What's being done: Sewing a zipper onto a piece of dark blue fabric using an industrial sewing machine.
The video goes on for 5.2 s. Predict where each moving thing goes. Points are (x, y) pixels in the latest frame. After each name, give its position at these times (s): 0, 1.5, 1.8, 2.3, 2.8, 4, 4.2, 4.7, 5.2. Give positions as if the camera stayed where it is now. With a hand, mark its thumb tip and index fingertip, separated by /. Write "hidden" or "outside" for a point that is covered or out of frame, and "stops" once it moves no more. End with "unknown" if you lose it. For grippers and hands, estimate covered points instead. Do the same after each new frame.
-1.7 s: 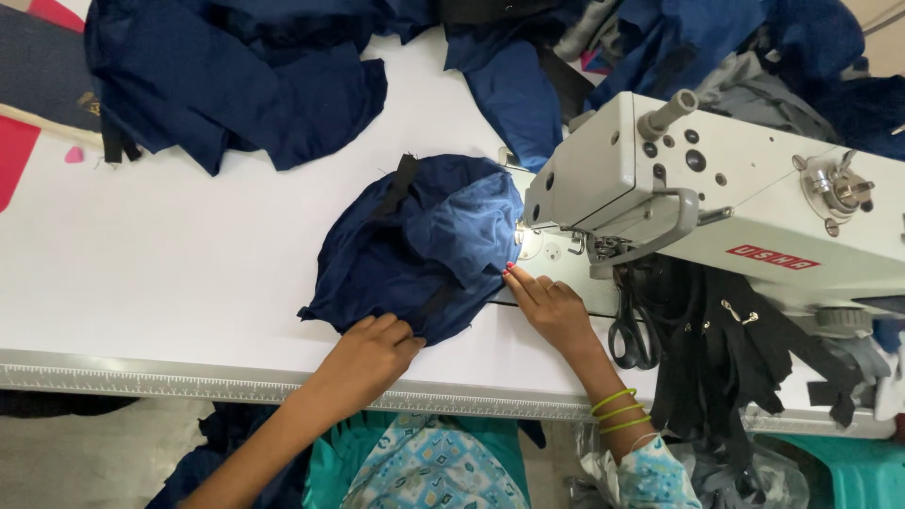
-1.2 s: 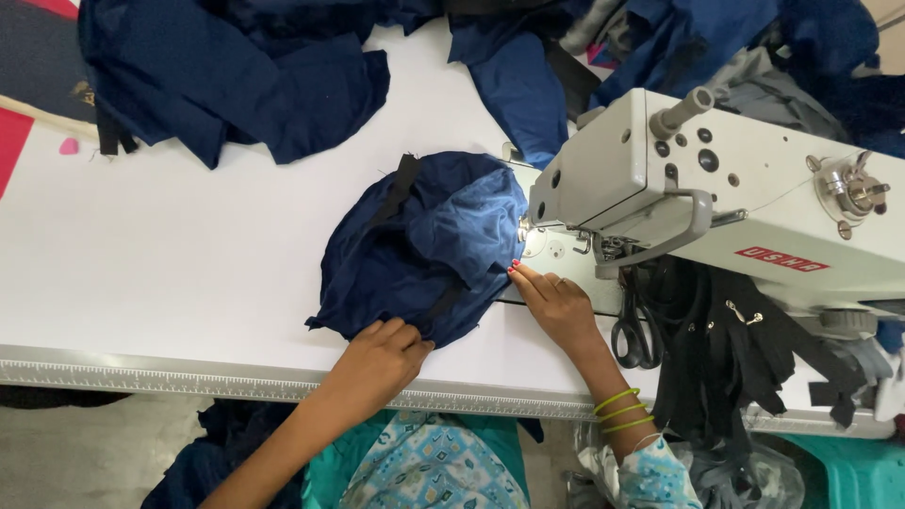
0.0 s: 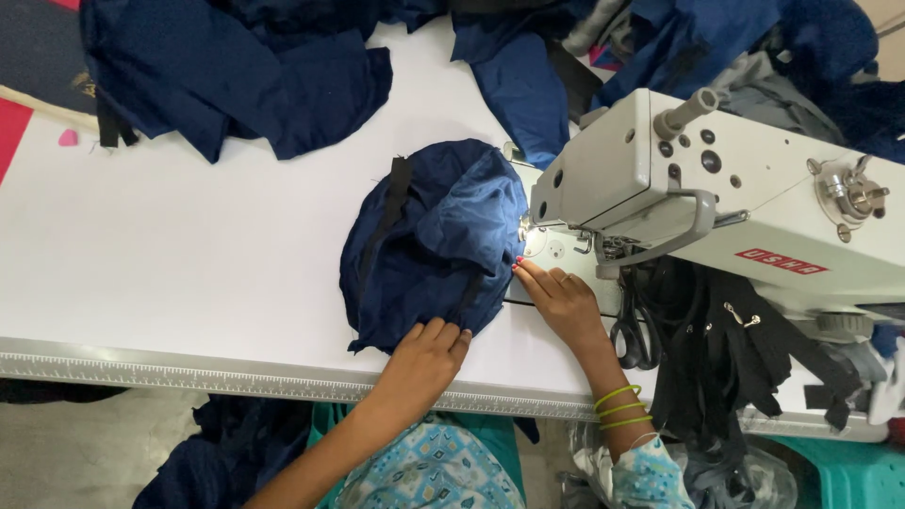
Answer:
round dark blue fabric piece with black zipper: (431, 243) (440, 218) (443, 206) (443, 206) (443, 197) (439, 180) (444, 179) (439, 180) (435, 176)
left hand: (450, 359)/(465, 330) (486, 321)/(493, 295) (490, 306)/(495, 284) (488, 307)/(495, 286) (496, 292)/(502, 281) (504, 282)/(511, 268) (478, 275)/(499, 261) (475, 279)/(500, 268) (496, 273)/(503, 251)
right hand: (534, 283)/(518, 264) (530, 270)/(518, 256) (542, 269)/(518, 250) (535, 275)/(519, 259) (533, 257)/(521, 244) (537, 267)/(523, 251) (523, 274)/(516, 262) (524, 291)/(514, 270) (526, 281)/(517, 257)

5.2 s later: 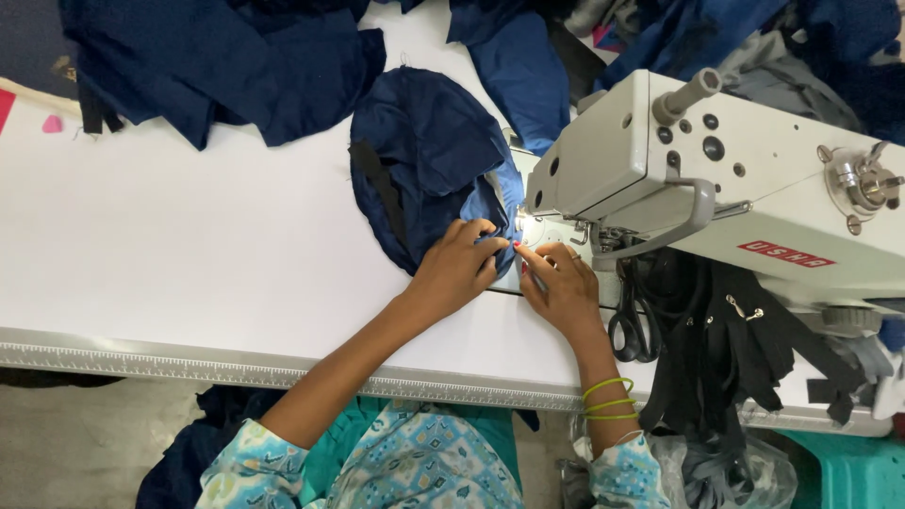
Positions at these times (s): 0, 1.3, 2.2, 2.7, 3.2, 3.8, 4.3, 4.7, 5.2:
round dark blue fabric piece with black zipper: (431, 164) (432, 156) (433, 156) (428, 164) (418, 150) (415, 142) stops
left hand: (494, 265)/(502, 242) (494, 257)/(499, 234) (510, 253)/(508, 230) (512, 259)/(506, 233) (504, 232)/(499, 210) (497, 217)/(497, 185) stops
right hand: (525, 273)/(516, 249) (526, 276)/(513, 253) (529, 271)/(519, 249) (530, 271)/(521, 247) (528, 266)/(522, 244) (522, 291)/(518, 271) (522, 295)/(521, 274) stops

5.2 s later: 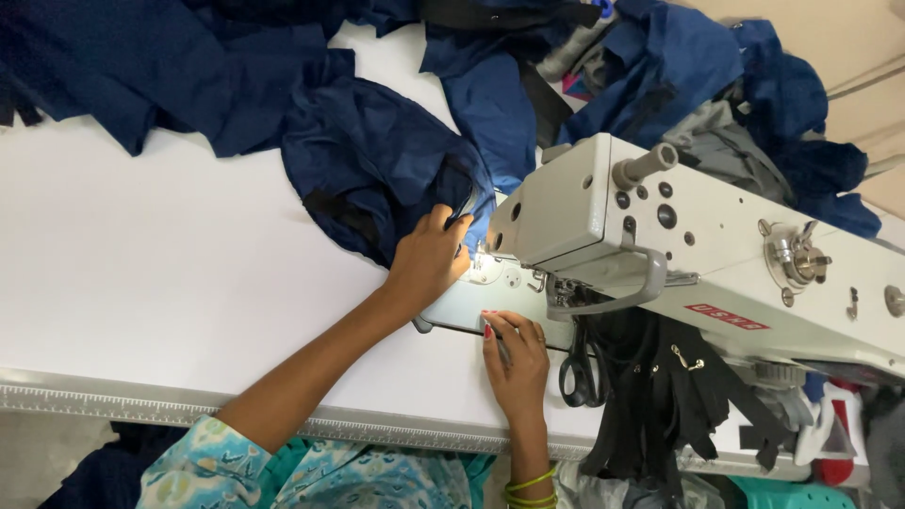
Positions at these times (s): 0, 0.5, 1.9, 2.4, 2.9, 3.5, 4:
round dark blue fabric piece with black zipper: (385, 167) (384, 168) (219, 236) (204, 252) outside hidden hidden
left hand: (463, 248)/(466, 216) (464, 250)/(466, 216) (321, 318)/(311, 281) (292, 345)/(285, 308) outside outside (260, 108)/(237, 66)

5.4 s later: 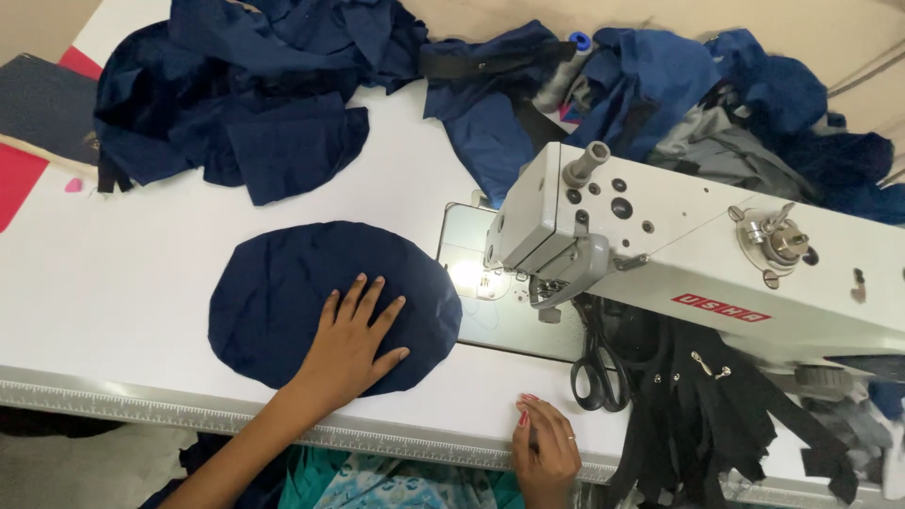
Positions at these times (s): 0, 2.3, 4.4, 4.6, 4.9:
pointed dark blue fabric piece with black zipper: hidden (458, 487) hidden hidden (299, 477)
left hand: (402, 350)/(398, 299) (341, 336)/(323, 282) unknown
right hand: (527, 417)/(527, 404) (493, 492)/(500, 478) unknown

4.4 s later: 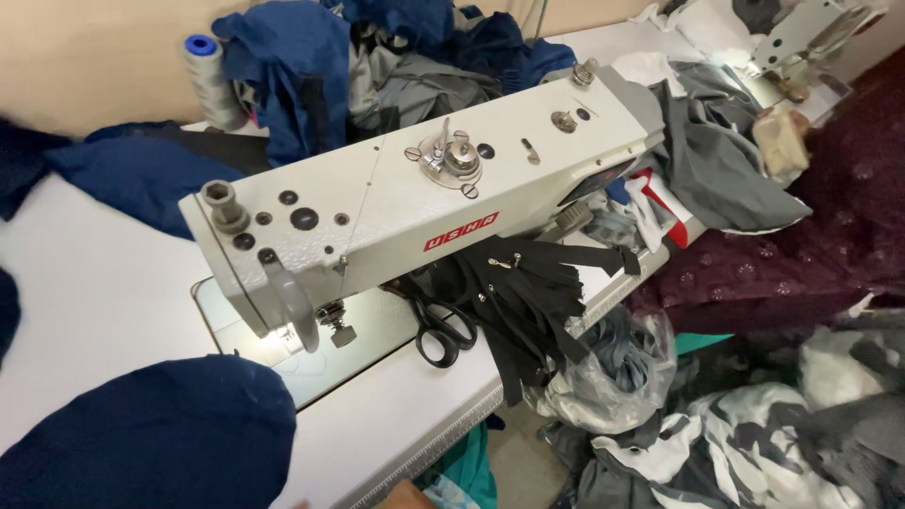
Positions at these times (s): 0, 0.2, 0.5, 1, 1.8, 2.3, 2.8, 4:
pointed dark blue fabric piece with black zipper: hidden hidden outside outside (98, 500) (88, 496) (62, 505) outside

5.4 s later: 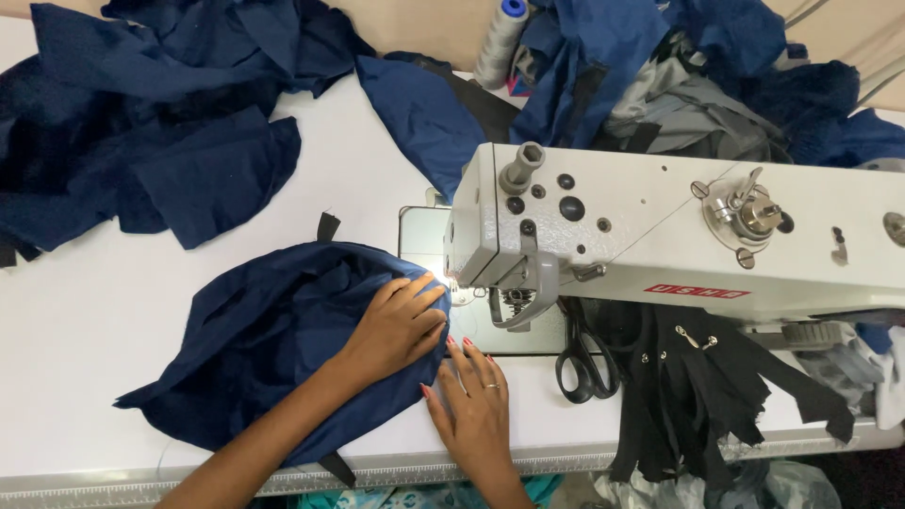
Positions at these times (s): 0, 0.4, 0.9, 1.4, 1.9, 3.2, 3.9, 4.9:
pointed dark blue fabric piece with black zipper: (290, 351) (297, 339) (314, 325) (318, 325) (319, 324) (324, 323) (326, 321) (314, 306)
left hand: (439, 331)/(437, 319) (443, 318)/(443, 303) (450, 295)/(445, 269) (452, 300)/(445, 263) (451, 303)/(445, 264) (453, 304)/(445, 286) (456, 304)/(448, 282) (238, 372)/(249, 344)
right hand: (429, 391)/(442, 368) (428, 392)/(444, 358) (430, 392)/(447, 357) (442, 342)/(480, 292) (474, 318)/(514, 295) (517, 303)/(533, 288) (477, 315)/(510, 279) (433, 387)/(465, 332)

